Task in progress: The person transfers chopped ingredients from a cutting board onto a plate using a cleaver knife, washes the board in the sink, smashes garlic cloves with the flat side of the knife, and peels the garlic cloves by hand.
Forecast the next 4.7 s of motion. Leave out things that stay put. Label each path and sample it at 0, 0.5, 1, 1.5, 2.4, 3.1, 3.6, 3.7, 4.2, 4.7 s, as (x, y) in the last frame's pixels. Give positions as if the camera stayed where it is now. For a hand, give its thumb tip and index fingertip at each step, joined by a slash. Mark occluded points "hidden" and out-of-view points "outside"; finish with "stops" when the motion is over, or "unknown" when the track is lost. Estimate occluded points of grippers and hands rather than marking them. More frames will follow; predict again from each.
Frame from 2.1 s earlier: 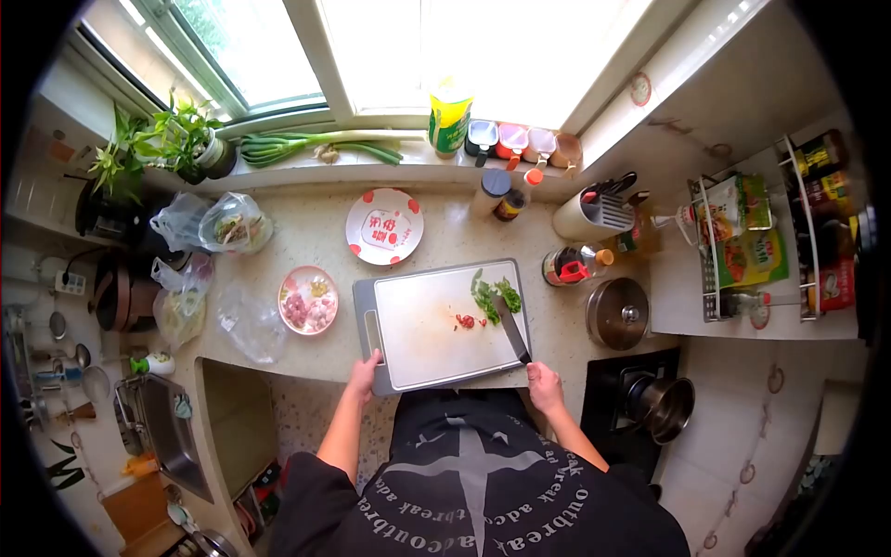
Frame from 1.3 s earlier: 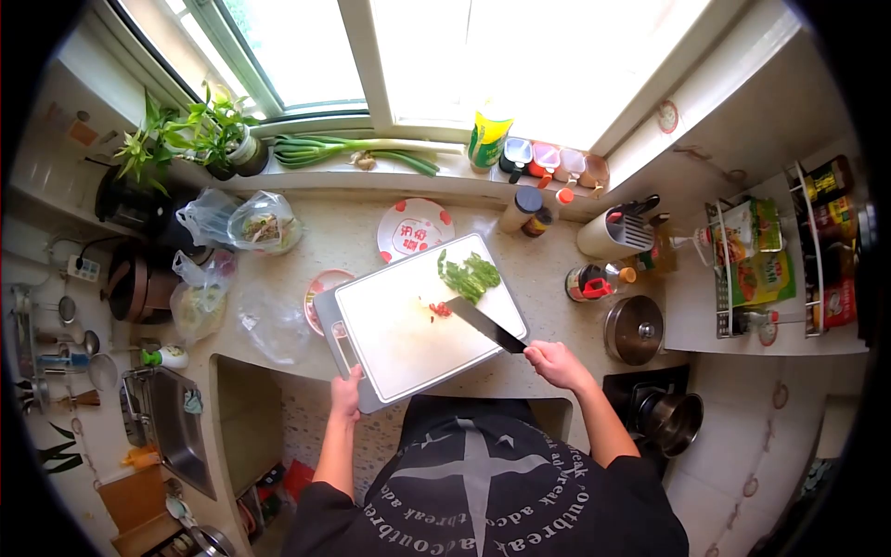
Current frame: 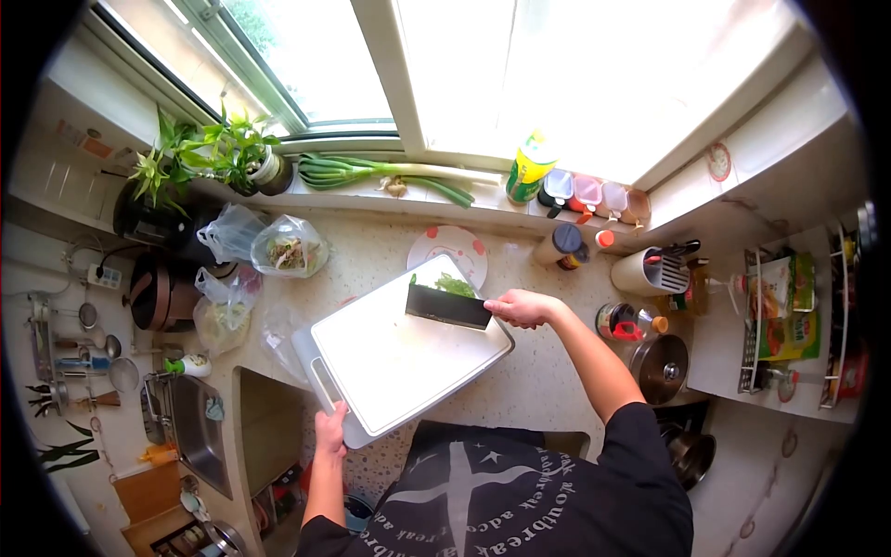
white cutting board with grey rim: (405, 348) (403, 351) (396, 352) (392, 363) (386, 386) (335, 465) (280, 522) (269, 530) (243, 524) (210, 487)
cleaver with wooden handle: (454, 309) (458, 271) (458, 271) (468, 262) (485, 332) (401, 342) (264, 429) (251, 434) (213, 440) (184, 427)
chopped green and red peppers: (454, 287) (460, 255) (449, 261) stops
left hand: (344, 404)/(351, 401) (340, 402)/(346, 399) (332, 406)/(338, 404) (330, 421)/(336, 417) (335, 451)/(341, 444) (344, 534)/(344, 528) outside outside outside (229, 526)/(230, 523)
right hand: (485, 304)/(513, 318) (488, 271)/(502, 288) (490, 277)/(504, 297) (496, 282)/(508, 293) (503, 371)/(528, 363) (422, 376)/(434, 378) (290, 446)/(292, 438) (278, 450)/(279, 443) (231, 453)/(232, 442) (186, 415)/(176, 402)

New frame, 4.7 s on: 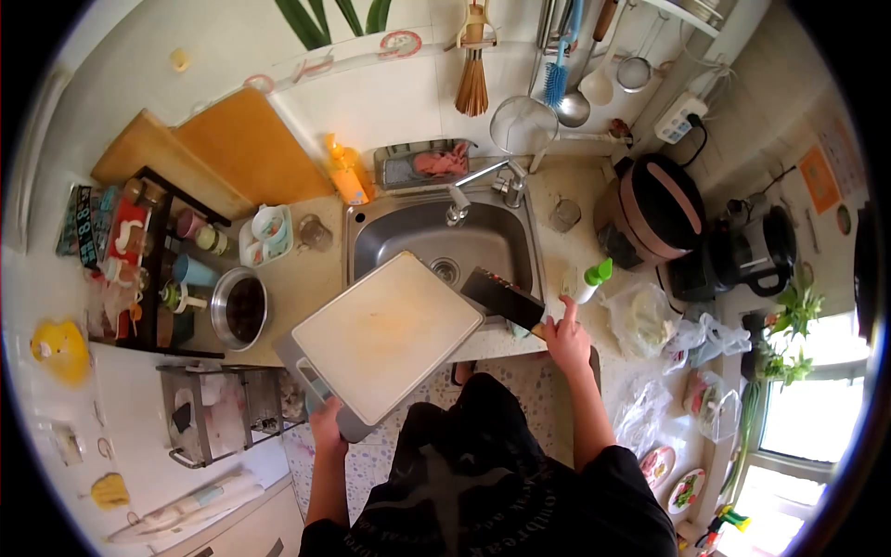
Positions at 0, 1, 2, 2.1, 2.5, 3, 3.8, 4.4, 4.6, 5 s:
white cutting board with grey rim: (384, 340) (367, 294) (355, 294) (355, 294) (357, 292) (364, 292) (404, 260) (415, 253) (419, 251) (427, 252)
cleaver with wooden handle: (510, 302) (456, 223) (450, 242) (448, 238) (455, 244) (466, 245) (472, 248) (465, 248) (476, 245) (442, 247)
left hand: (336, 400)/(336, 392) (324, 335)/(327, 338) (317, 333)/(321, 335) (317, 333)/(321, 335) (319, 331)/(323, 333) (329, 330)/(330, 329) (361, 283)/(366, 287) (378, 273)/(381, 279) (384, 269)/(387, 278) (390, 274)/(392, 278)
right hand: (550, 321)/(565, 298) (484, 216)/(505, 177) (459, 259)/(474, 254) (460, 257)/(471, 261) (466, 256)/(463, 265) (479, 256)/(473, 265) (491, 264)/(485, 276) (488, 264)/(487, 274) (485, 267)/(484, 276) (468, 269)/(467, 278)

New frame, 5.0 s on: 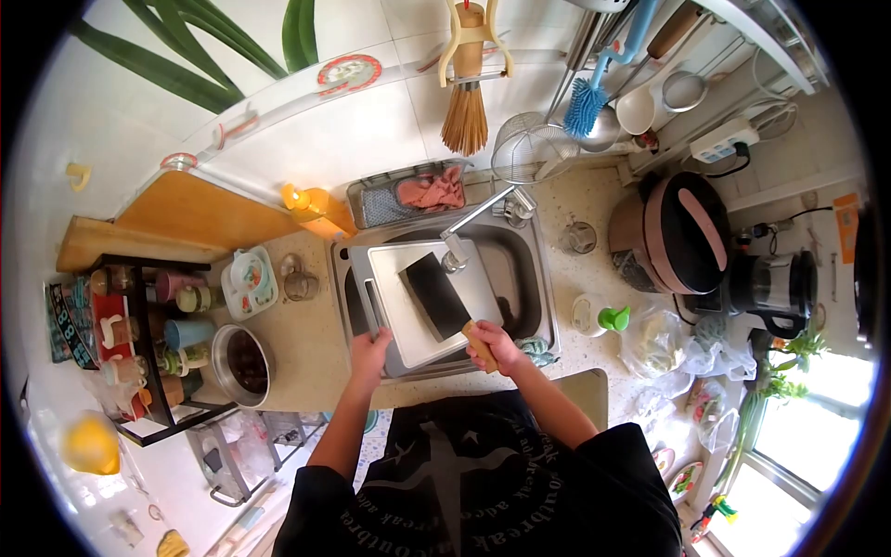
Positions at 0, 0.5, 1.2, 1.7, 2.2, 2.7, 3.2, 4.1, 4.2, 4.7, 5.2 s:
white cutting board with grey rim: (425, 302) (416, 304) (400, 310) (395, 312) (380, 320) (370, 322) (373, 323) (405, 312) (408, 312) (405, 313) (401, 322)
cleaver with wooden handle: (441, 302) (483, 293) (461, 281) (472, 315) (487, 301) (469, 306) (481, 292) (443, 300) (430, 308) (475, 297) (485, 281)
left hand: (388, 334)/(390, 335) (380, 333)/(385, 340) (364, 343)/(371, 347) (362, 345)/(369, 348) (352, 359)/(355, 354) (348, 359)/(355, 357) (344, 361)/(348, 356) (373, 349)/(377, 349) (376, 348)/(379, 348) (377, 351)/(378, 349) (371, 357)/(369, 363)
right hand: (472, 327)/(472, 334) (494, 320)/(492, 326) (488, 301)/(482, 310) (505, 327)/(503, 334) (509, 320)/(505, 326) (498, 320)/(496, 327) (499, 303)/(500, 310) (478, 321)/(475, 330) (468, 328)/(465, 338) (487, 320)/(485, 328) (501, 302)/(517, 282)

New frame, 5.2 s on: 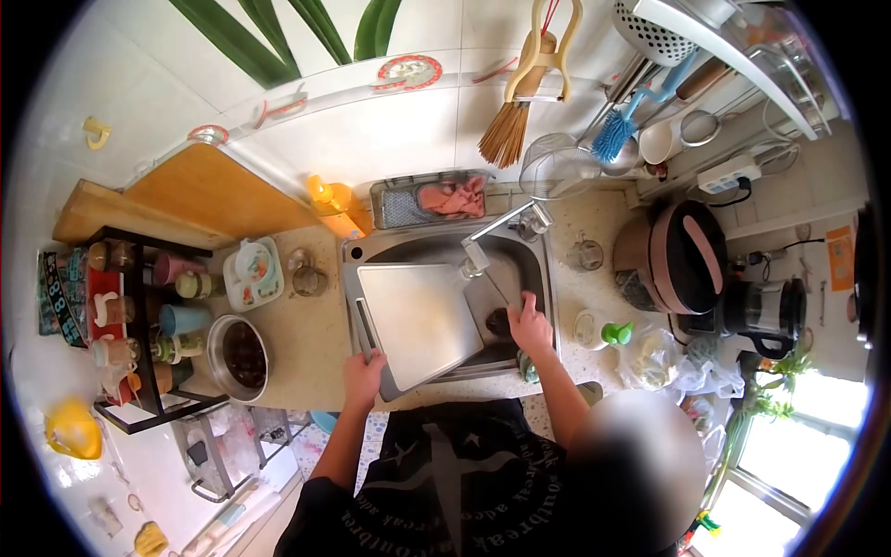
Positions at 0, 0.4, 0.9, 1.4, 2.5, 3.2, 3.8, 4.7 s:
white cutting board with grey rim: (414, 324) (389, 338) (370, 354) (372, 359) (378, 360) (476, 428) (551, 534) (599, 535)
cleaver with wooden handle: (497, 290) (488, 272) (475, 262) (480, 285) (455, 396) (546, 511) outside outside
left hand: (381, 357)/(378, 363) (353, 371)/(354, 378) (331, 400)/(333, 404) (333, 415)/(336, 413) (310, 426)/(314, 412) (402, 471)/(414, 460) (533, 554)/(537, 548) (609, 543)/(607, 542)
right hand: (512, 311)/(527, 293) (501, 262)/(510, 225) (499, 253)/(515, 221) (508, 288)/(512, 280) (485, 406)/(472, 410) (527, 507)/(518, 503) outside outside

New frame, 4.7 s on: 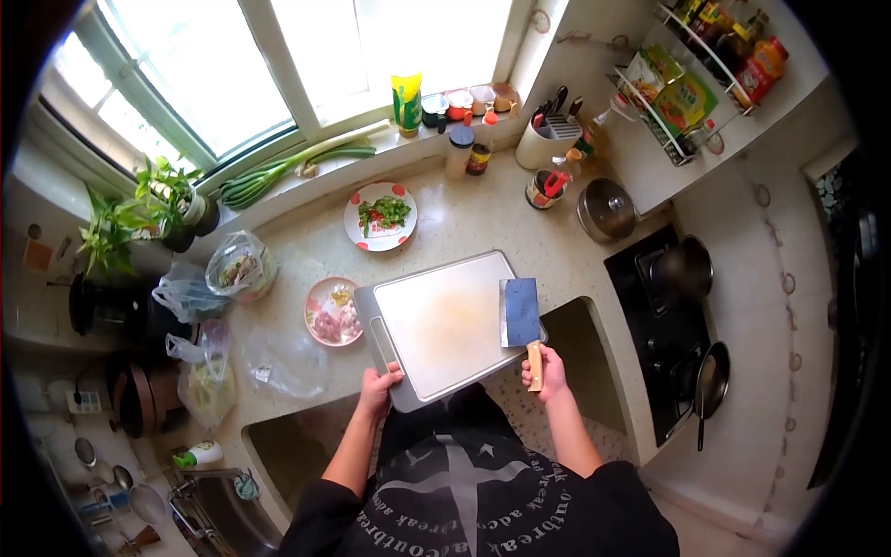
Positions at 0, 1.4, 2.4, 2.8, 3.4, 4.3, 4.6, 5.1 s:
white cutting board with grey rim: (448, 326) (461, 290) stops
cleaver with wooden handle: (523, 322) (501, 265) stops
garlic cloves: (301, 171) (301, 171) (298, 172) (279, 189) (278, 188) (277, 186) (281, 186) (288, 186)
left hand: (399, 375)/(408, 366) (394, 325)/(382, 321) (296, 175)/(297, 188) (272, 194)/(277, 190) (288, 181)/(288, 176) (269, 172)/(279, 167) (279, 168)/(285, 181) (276, 165)/(291, 174)
right hand: (542, 346)/(531, 353) (520, 295)/(529, 286) (515, 285)/(526, 275) (390, 179)/(385, 158) (323, 140)/(321, 136) (319, 136)/(312, 129) (332, 160)/(325, 152) (333, 143)/(325, 136)

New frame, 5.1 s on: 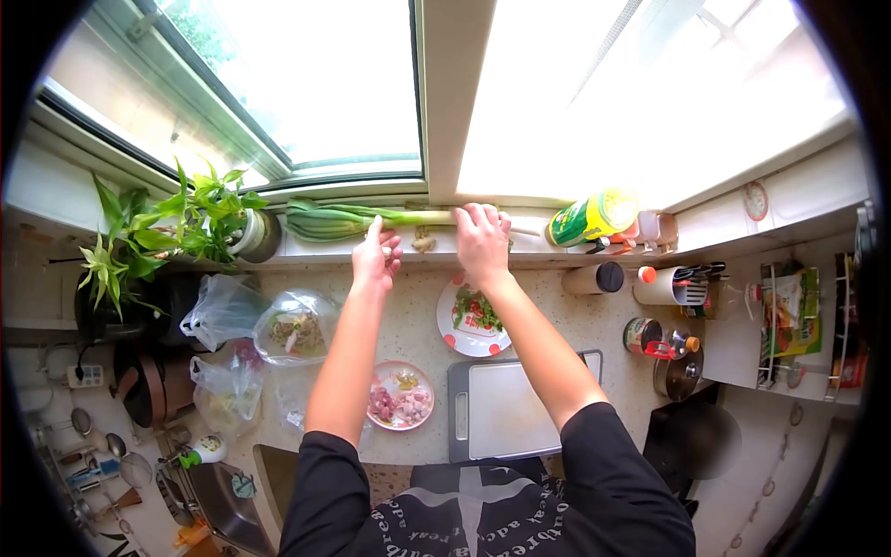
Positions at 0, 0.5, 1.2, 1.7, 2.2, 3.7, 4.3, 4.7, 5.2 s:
garlic cloves: (386, 252) (445, 359) (529, 440) (528, 457) (530, 464) (533, 473) (536, 457) (537, 454) (542, 453)
left hand: (377, 218)/(392, 230) (426, 342)/(452, 335) (524, 437)/(532, 445) (525, 456)/(529, 454) (530, 468)/(533, 460) (533, 477)/(536, 460) (528, 448)/(535, 447) (538, 456)/(544, 452) (537, 452)/(548, 445)
right hand: (466, 226)/(459, 211) (480, 373)/(485, 348) (533, 445)/(524, 437) (537, 459)/(536, 463) (538, 460)/(538, 463) (568, 444)/(558, 451) (547, 464)/(554, 452) (538, 459)/(543, 452) (551, 454)/(545, 453)

